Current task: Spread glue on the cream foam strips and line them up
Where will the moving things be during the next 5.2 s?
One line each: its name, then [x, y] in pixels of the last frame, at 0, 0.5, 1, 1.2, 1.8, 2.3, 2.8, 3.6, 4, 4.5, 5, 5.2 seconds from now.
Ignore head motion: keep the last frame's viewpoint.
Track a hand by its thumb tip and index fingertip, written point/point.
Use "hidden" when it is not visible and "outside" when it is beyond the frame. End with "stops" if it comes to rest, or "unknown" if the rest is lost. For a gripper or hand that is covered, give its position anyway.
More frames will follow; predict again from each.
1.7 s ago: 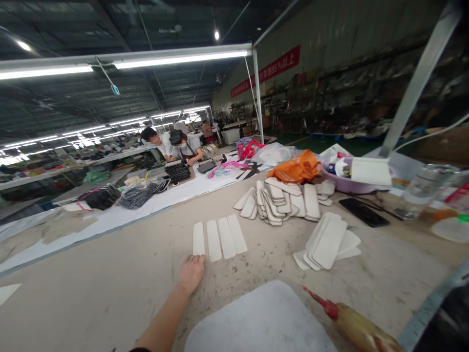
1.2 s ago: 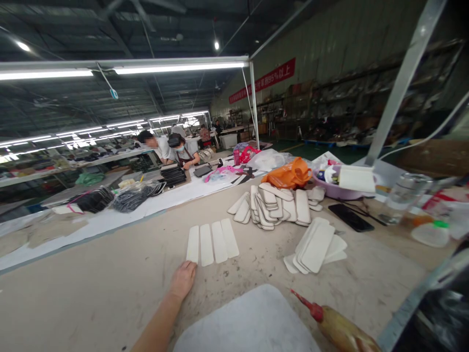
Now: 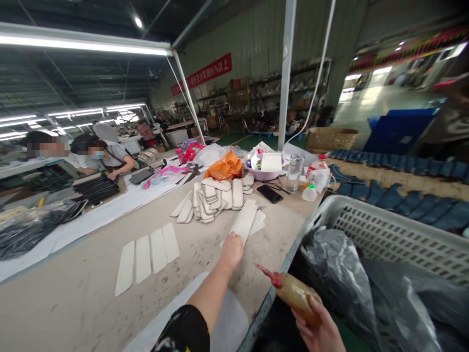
glue squeeze bottle with red nozzle: [296, 293] [301, 298] [300, 308] [277, 312] [221, 326] [214, 323] [239, 275] [213, 328] [230, 323] [252, 280] [236, 300] [252, 280]
cream foam strip: [245, 224] [245, 224] [233, 252] [210, 293] [203, 301] [204, 298] [203, 303] [204, 297] [209, 301] stops
left hand: [241, 244]/[240, 243] [238, 243]/[239, 244] [209, 275]/[212, 277] [186, 330]/[190, 332] outside/[184, 351] outside/[185, 351] stops
right hand: [308, 297]/[301, 293] [316, 303]/[307, 298] [315, 313]/[306, 300] [288, 314]/[284, 299] [226, 337]/[231, 305] [217, 334]/[220, 305] [239, 282]/[246, 265] [215, 339]/[219, 309] [231, 332]/[235, 303] [252, 289]/[259, 271] [239, 309]/[242, 287] [252, 287]/[259, 270]

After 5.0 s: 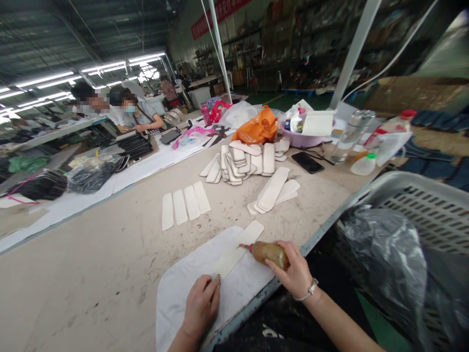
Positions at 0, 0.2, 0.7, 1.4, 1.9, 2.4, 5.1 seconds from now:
glue squeeze bottle with red nozzle: [267, 253] [285, 240] [287, 236] [282, 253] [293, 240] [282, 242] hidden
cream foam strip: [237, 250] [238, 249] [237, 250] [237, 251] [238, 250] [237, 249] [150, 217]
left hand: [217, 287]/[220, 278] [217, 287]/[219, 278] [218, 287]/[220, 278] [218, 287]/[220, 278] [219, 285]/[221, 279] [219, 280]/[221, 284] [153, 236]/[155, 234]
right hand: [270, 261]/[275, 244] [284, 246]/[294, 233] [287, 239]/[296, 228] [285, 258]/[293, 244] [293, 244]/[302, 232] [284, 249]/[292, 235] unknown

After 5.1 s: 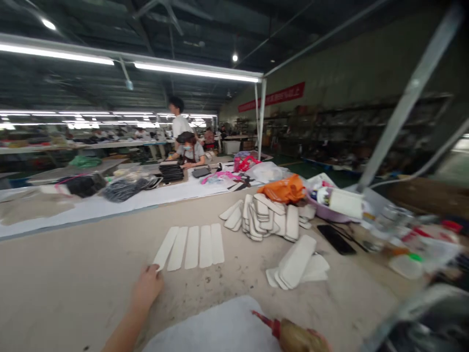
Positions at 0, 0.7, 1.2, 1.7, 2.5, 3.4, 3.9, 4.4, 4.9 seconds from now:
glue squeeze bottle with red nozzle: hidden hidden hidden hidden outside [325, 343] outside outside outside
cream foam strip: [298, 261] [300, 259] [284, 287] [260, 327] [259, 330] stops
left hand: [161, 273]/[163, 271] [297, 288]/[294, 283] unknown

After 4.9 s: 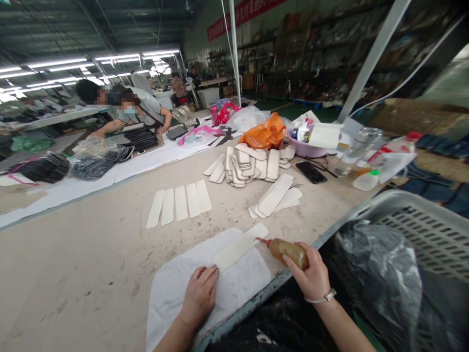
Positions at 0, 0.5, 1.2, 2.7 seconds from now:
glue squeeze bottle with red nozzle: [287, 252] [258, 272] [293, 250] [292, 246]
right hand: [287, 257]/[297, 245] [269, 285]/[264, 267] [294, 257]/[303, 245] [294, 252]/[304, 242]

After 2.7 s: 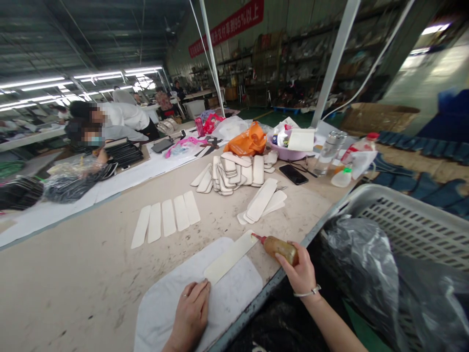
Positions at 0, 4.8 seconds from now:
cream foam strip: [230, 257] [125, 235]
left hand: [204, 296]/[212, 286] [256, 220]/[255, 219]

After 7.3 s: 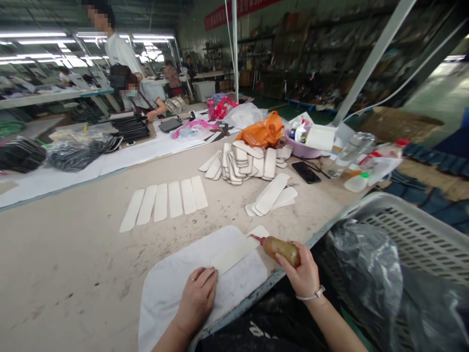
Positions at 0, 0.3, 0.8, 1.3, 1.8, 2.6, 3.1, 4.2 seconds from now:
glue squeeze bottle with red nozzle: [279, 250] [286, 247] [247, 267] [265, 270] [291, 251] [296, 244] [300, 248] [281, 261]
right hand: [280, 255]/[290, 244] [286, 252]/[296, 242] [249, 273]/[256, 256] [266, 274]/[273, 258] [291, 256]/[300, 245] [297, 247]/[306, 237] [301, 251]/[309, 242] [286, 264]/[292, 253]

